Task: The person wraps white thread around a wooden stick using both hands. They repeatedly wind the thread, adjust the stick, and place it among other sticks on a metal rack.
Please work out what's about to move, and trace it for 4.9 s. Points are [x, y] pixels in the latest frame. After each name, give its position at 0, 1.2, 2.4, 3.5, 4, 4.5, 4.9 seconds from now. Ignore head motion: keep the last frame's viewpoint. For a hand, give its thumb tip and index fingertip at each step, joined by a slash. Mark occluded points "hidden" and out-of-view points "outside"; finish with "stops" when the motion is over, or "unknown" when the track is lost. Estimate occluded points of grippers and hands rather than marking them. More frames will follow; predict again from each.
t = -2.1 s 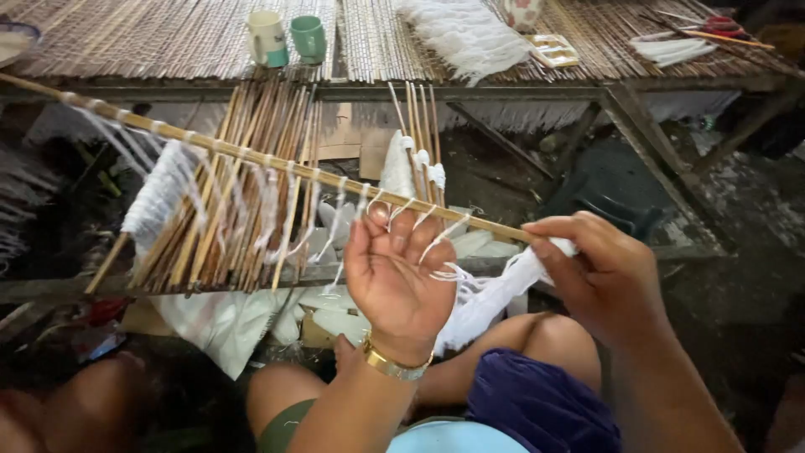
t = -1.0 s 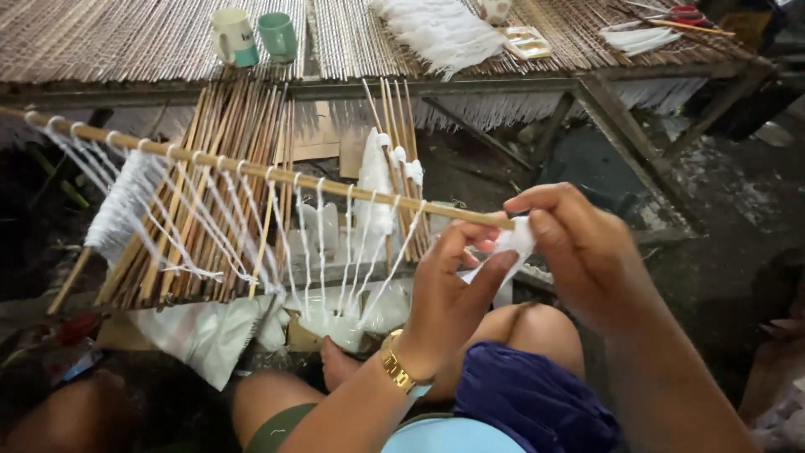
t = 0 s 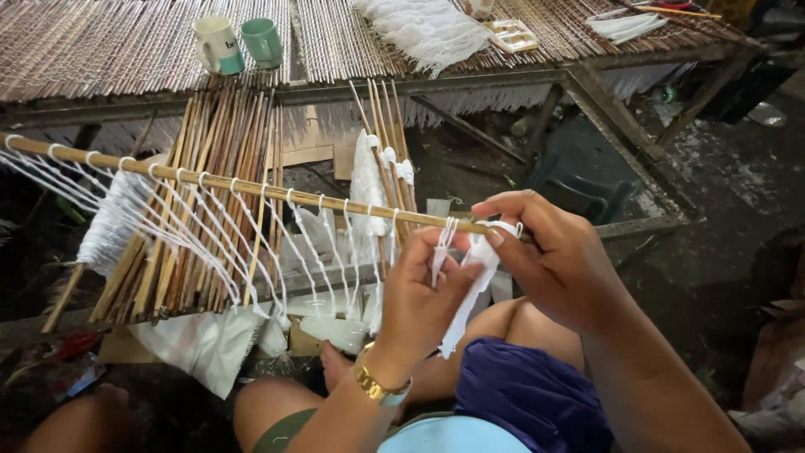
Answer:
wooden stick with spaced hanging white threads: [262, 190] [252, 200] [258, 258] [267, 227] [262, 219] [232, 212] [284, 70]
left hand: [478, 263]/[462, 249] [441, 261]/[440, 239] [364, 263]/[389, 255] [453, 267]/[453, 264] [426, 256]/[414, 253] [375, 255]/[394, 268] [376, 276]/[388, 295]
right hand: [495, 234]/[477, 218] [494, 233]/[463, 228] [486, 170]/[478, 166] [482, 251]/[475, 227] [487, 249]/[484, 237] [485, 250]/[454, 231] [572, 159]/[533, 133]

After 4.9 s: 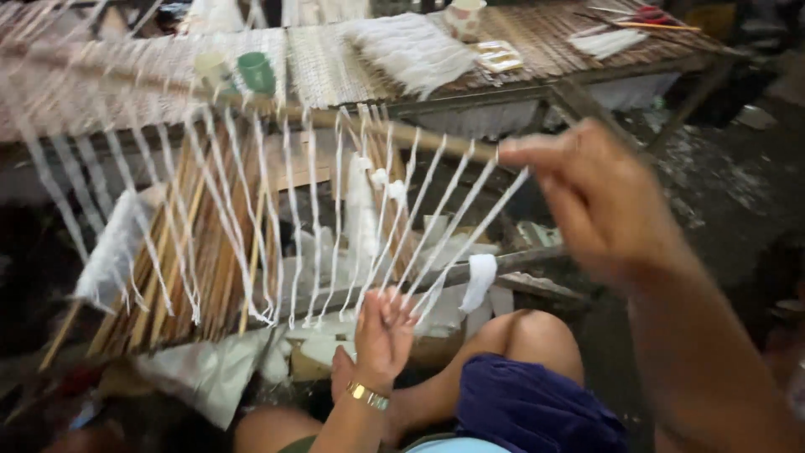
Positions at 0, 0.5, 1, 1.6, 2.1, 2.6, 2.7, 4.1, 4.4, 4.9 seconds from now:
wooden stick with spaced hanging white threads: [270, 107] [642, 12] [596, 117] [592, 149] [598, 148] [605, 153] [601, 145] [616, 165] stops
bundle of white threads: [481, 277] [481, 277] [481, 277] [481, 277] [481, 277] [481, 277] [481, 277] [483, 253] [461, 275] [367, 428]
left hand: [371, 296]/[384, 315] [347, 351]/[360, 362] [338, 382]/[348, 374] [334, 357]/[367, 387] [335, 371]/[363, 389] [346, 379]/[369, 406] [357, 390]/[367, 401] [392, 364]/[396, 370] [444, 307]/[420, 261] [377, 432]/[385, 418]
right hand: [549, 177]/[510, 154] [721, 35]/[712, 34] [667, 185]/[660, 173] [649, 218]/[644, 208] [655, 217]/[652, 206] [664, 221]/[664, 215] [660, 216]/[663, 207] [458, 215]/[460, 210] [438, 270]/[437, 254] [256, 296]/[273, 255]

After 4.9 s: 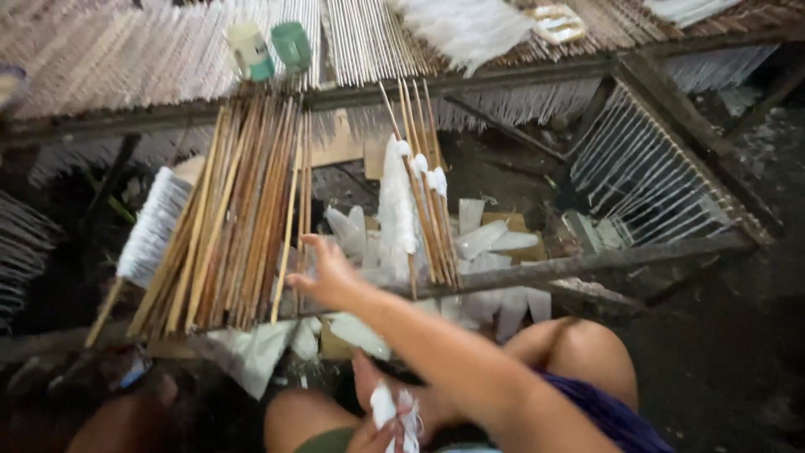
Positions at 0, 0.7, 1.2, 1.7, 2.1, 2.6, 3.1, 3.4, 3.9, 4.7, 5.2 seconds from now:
bundle of white threads: [392, 413] [387, 402] [384, 401] [386, 413] [387, 413] [388, 408] [339, 291] [337, 297] [351, 296] [434, 344] [414, 352]
brown wooden stick: [308, 201] [351, 177] [729, 200] [548, 139] [512, 146] [519, 145] [511, 326] [520, 322] [530, 324] [511, 339] [525, 357]
pale yellow wooden stick: [289, 216] [342, 176] [735, 180] [505, 146] [487, 160] [489, 179] stops
brown wooden stick: [302, 205] [346, 177] [726, 197] [541, 141] [501, 142] [494, 175] stops
left hand: [402, 419]/[411, 405] [389, 406]/[399, 392] [384, 394]/[392, 396] [377, 392]/[382, 413] [380, 393]/[389, 386] [390, 398]/[385, 373] [335, 292]/[334, 272] [337, 289]/[326, 264] [342, 297]/[342, 275] [380, 335]/[362, 297] [412, 325]/[404, 329]
right hand: [287, 283]/[304, 240] [364, 253]/[373, 215] [615, 315]/[609, 305] [540, 237]/[534, 220] [519, 235]/[510, 229] [543, 233]/[537, 222] [675, 385]/[667, 373] [682, 389]/[675, 381] [676, 386]/[673, 377] [649, 379]/[640, 369] [652, 386]/[652, 374]

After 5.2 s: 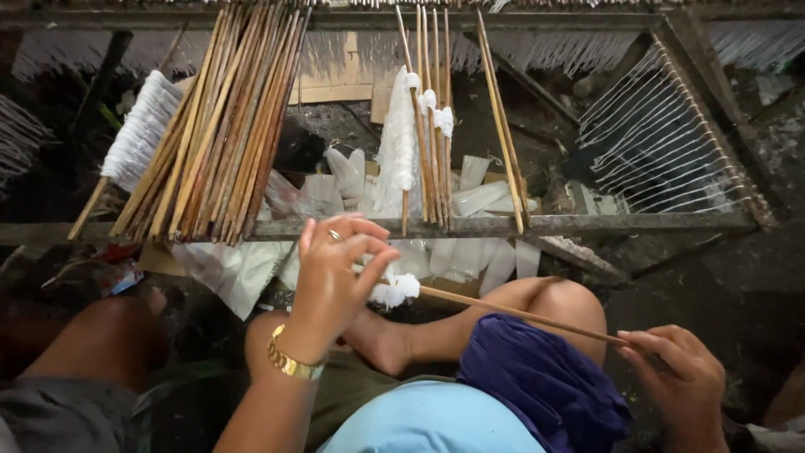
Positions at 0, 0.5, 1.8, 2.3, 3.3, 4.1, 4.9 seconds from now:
bundle of white threads: [396, 291] [404, 295] [419, 276] [428, 257] [414, 268] [416, 262] [419, 297]
brown wooden stick: [503, 310] [497, 305] [500, 290] [523, 261] [495, 278] [504, 269] [504, 294]
thin bunch of white thread strands: hidden hidden hidden hidden hidden [326, 255] [377, 266]
left hand: [396, 256]/[388, 259] [356, 235]/[356, 223] [412, 271]/[408, 275] [375, 268]/[391, 273] [374, 246]/[367, 241] [299, 213]/[298, 230] [383, 249]/[386, 249]
right hand: [620, 347]/[623, 336] [628, 346]/[625, 337] [628, 346]/[621, 336] [651, 339]/[645, 331] [628, 332]/[623, 319] [630, 330]/[624, 319] [625, 345]/[617, 340]

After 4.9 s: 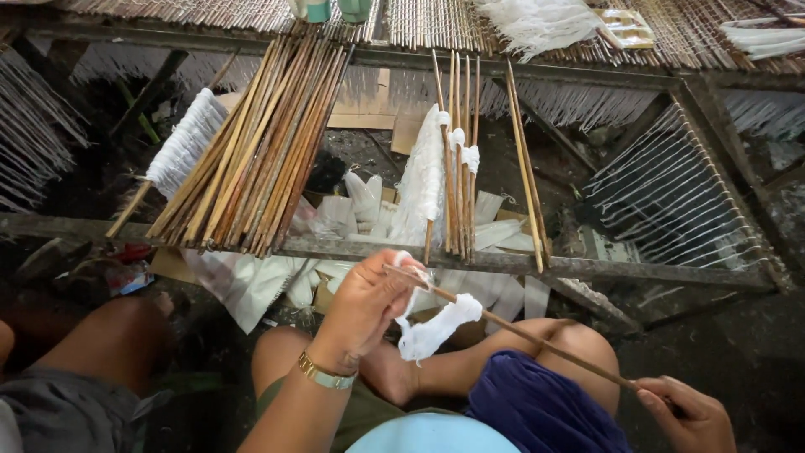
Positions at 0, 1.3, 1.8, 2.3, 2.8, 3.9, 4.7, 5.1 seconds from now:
bundle of white threads: [439, 325] [466, 319] [459, 329] [460, 331] [466, 324] [457, 309] [458, 317] [447, 345]
brown wooden stick: [518, 331] [535, 324] [539, 335] [538, 339] [538, 333] [528, 323] [522, 332] [516, 344]
thin bunch of white thread strands: [407, 289] [376, 284] [377, 289] [375, 292] [378, 285] [380, 282] [364, 277] [368, 288]
left hand: [415, 274]/[417, 274] [396, 266]/[398, 263] [394, 268]/[396, 265] [391, 266]/[395, 262] [394, 268]/[394, 267] [397, 270]/[394, 268] [375, 258]/[375, 260] [380, 258]/[378, 258]
right hand: [641, 395]/[632, 389] [660, 398]/[652, 390] [660, 404]/[651, 391] [659, 403]/[651, 391] [659, 402]/[651, 389] [631, 400]/[622, 395] stops

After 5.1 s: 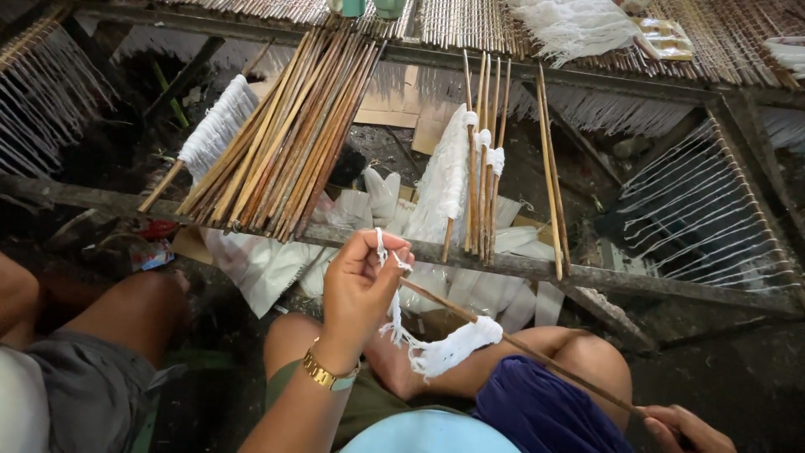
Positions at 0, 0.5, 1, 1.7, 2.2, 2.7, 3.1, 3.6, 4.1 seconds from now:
bundle of white threads: [458, 346] [475, 325] [468, 333] [471, 329] [475, 317] [480, 298] [564, 305] [602, 284] [580, 368]
brown wooden stick: [528, 351] [533, 342] [542, 339] [557, 343] [542, 330] [524, 313] [450, 202] [525, 186] [530, 317]
thin bunch of white thread strands: [390, 279] [388, 272] [389, 273] [395, 277] [406, 288] [452, 305] [483, 327] [383, 283] [360, 273]
left hand: [404, 252]/[402, 251] [401, 254]/[402, 254] [394, 252]/[403, 250] [396, 262]/[406, 256] [417, 264]/[422, 260] [468, 293]/[470, 288] [468, 319]/[472, 313] [397, 283]/[402, 283] [365, 252]/[362, 251]
right hand: [647, 418]/[638, 411] [652, 416]/[644, 405] [664, 422]/[657, 401] [677, 428]/[690, 408] unknown

